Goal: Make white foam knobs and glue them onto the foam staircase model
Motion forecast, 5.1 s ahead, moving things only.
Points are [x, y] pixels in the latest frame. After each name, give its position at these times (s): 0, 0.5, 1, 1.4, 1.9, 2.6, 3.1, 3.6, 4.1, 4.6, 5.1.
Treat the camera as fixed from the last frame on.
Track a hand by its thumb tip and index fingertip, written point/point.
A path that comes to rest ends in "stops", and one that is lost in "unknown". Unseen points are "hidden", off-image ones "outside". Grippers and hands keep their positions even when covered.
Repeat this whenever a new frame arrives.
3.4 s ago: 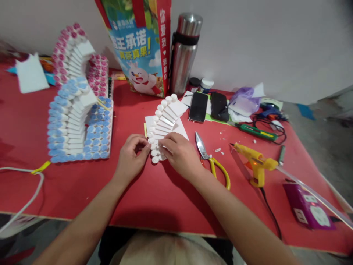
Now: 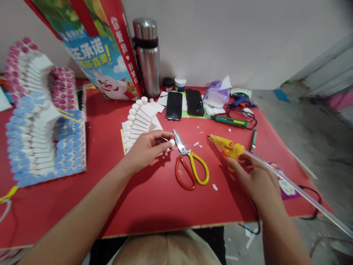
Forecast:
white foam knob: [172, 143] [166, 148] [169, 147] [168, 147] [168, 148] [168, 148] [166, 146] [168, 149] [172, 154] [180, 168] [169, 176]
yellow hot glue gun: [230, 148] [229, 147] [216, 154] [203, 155] [202, 155] [200, 155] [202, 156] [216, 147] [224, 143] stops
left hand: [170, 143]/[174, 138] [167, 150]/[171, 143] [170, 146]/[172, 147] [170, 146]/[170, 147] [169, 145]/[170, 148] [169, 146]/[170, 148] [168, 146]/[168, 145] [170, 148]/[169, 148] [175, 156]/[177, 151] [180, 173]/[186, 149] [171, 176]/[178, 149]
right hand: [228, 158]/[236, 160] [221, 151]/[224, 155] [207, 157]/[204, 169] [194, 160]/[196, 172] [192, 160]/[196, 174] [192, 160]/[199, 176] [193, 160]/[200, 177] [205, 150]/[205, 156] [215, 149]/[222, 154] [203, 181]/[199, 171] [176, 178]/[168, 172]

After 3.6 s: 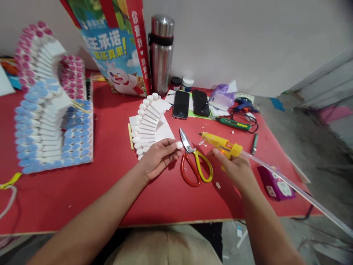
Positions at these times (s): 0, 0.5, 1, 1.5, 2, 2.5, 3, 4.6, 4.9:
white foam knob: [179, 145] [184, 150] [193, 163] [179, 170] [146, 134] hidden hidden hidden [140, 136]
left hand: [180, 145]/[178, 145] [185, 152]/[187, 147] [189, 169]/[197, 146] [181, 171]/[189, 146] [122, 129]/[121, 126] [129, 133]/[129, 129] [134, 138]/[132, 129] [134, 140]/[132, 130] unknown
right hand: [212, 149]/[211, 155] [220, 149]/[225, 154] [210, 178]/[207, 168] [186, 173]/[178, 167] [154, 137]/[151, 135] [145, 136]/[140, 136] [145, 137]/[141, 138] [143, 137]/[142, 137] [158, 128]/[153, 129]

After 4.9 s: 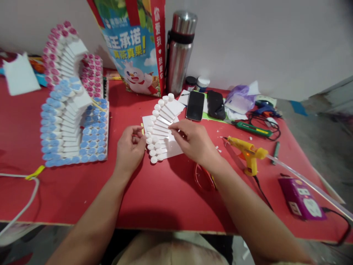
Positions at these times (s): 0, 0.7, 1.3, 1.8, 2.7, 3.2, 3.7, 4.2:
scissors with red and yellow handles: [206, 165] [206, 165] [206, 165] [206, 165] [206, 165] [209, 160] [216, 161] [262, 165]
right hand: [173, 131]/[168, 131] [175, 146]/[170, 144] [158, 144]/[161, 145] [169, 140]/[172, 145] [216, 166]/[214, 167] [210, 179]/[210, 169] [208, 177]/[212, 162] [239, 187]/[251, 167]

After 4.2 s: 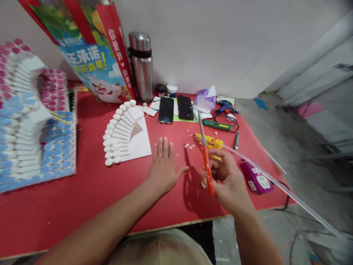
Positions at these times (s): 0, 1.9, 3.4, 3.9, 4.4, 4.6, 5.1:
scissors with red and yellow handles: [205, 151] [230, 173] [174, 139] [182, 152] stops
purple tissue pack: [204, 101] [204, 101] [204, 101] [204, 101] [202, 103] [201, 94] [161, 150]
left hand: [186, 162]/[172, 141] [211, 174]/[206, 168] [162, 148]/[173, 133] [161, 154]/[170, 143] [164, 154]/[175, 148] [163, 153]/[173, 145] [145, 133]/[166, 131]
right hand: [197, 173]/[206, 155] [228, 196]/[230, 176] [172, 153]/[167, 150] [203, 79]/[210, 76] [199, 88]/[202, 87] [201, 84]/[204, 85] [167, 144]/[169, 152]

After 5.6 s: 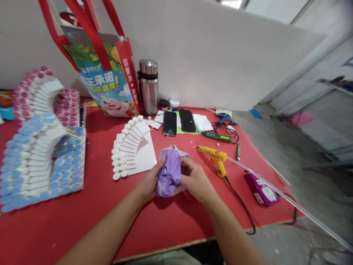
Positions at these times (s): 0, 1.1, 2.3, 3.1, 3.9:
purple tissue pack: [170, 173] [167, 178] hidden [179, 171] [166, 159]
white tissue sheet: hidden hidden [189, 151] [194, 155] [202, 161]
left hand: [167, 155]/[179, 161] [171, 162]/[177, 159] unknown
right hand: [168, 177]/[171, 168] [176, 170]/[181, 179] [185, 153]/[184, 157] [203, 139]/[207, 154] [206, 142]/[215, 151]

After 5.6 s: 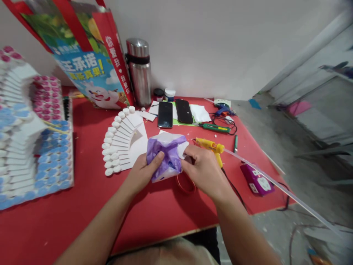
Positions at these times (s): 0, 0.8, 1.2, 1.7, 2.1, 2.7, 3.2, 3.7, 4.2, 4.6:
purple tissue pack: [166, 156] [155, 150] [202, 94] [201, 99] stops
white tissue sheet: hidden [180, 140] [171, 151] [169, 151] [167, 152] [166, 152] [167, 149] [170, 149] [173, 145] [161, 150]
left hand: [163, 153]/[164, 162] [157, 146]/[155, 142] [155, 146]/[162, 141] [159, 151]/[164, 147] [157, 151]/[164, 155] [154, 150]/[157, 141] [153, 148]/[153, 139] [160, 151]/[150, 131] [164, 156]/[153, 132] [152, 149]/[153, 143]
right hand: [183, 160]/[184, 166] [162, 164]/[163, 159] [207, 86]/[210, 84] [184, 105]/[188, 100] [173, 123]/[166, 117] [167, 154]/[167, 147] [168, 153]/[168, 158] [180, 142]/[177, 145] [184, 143]/[179, 144] [181, 141]/[175, 139]

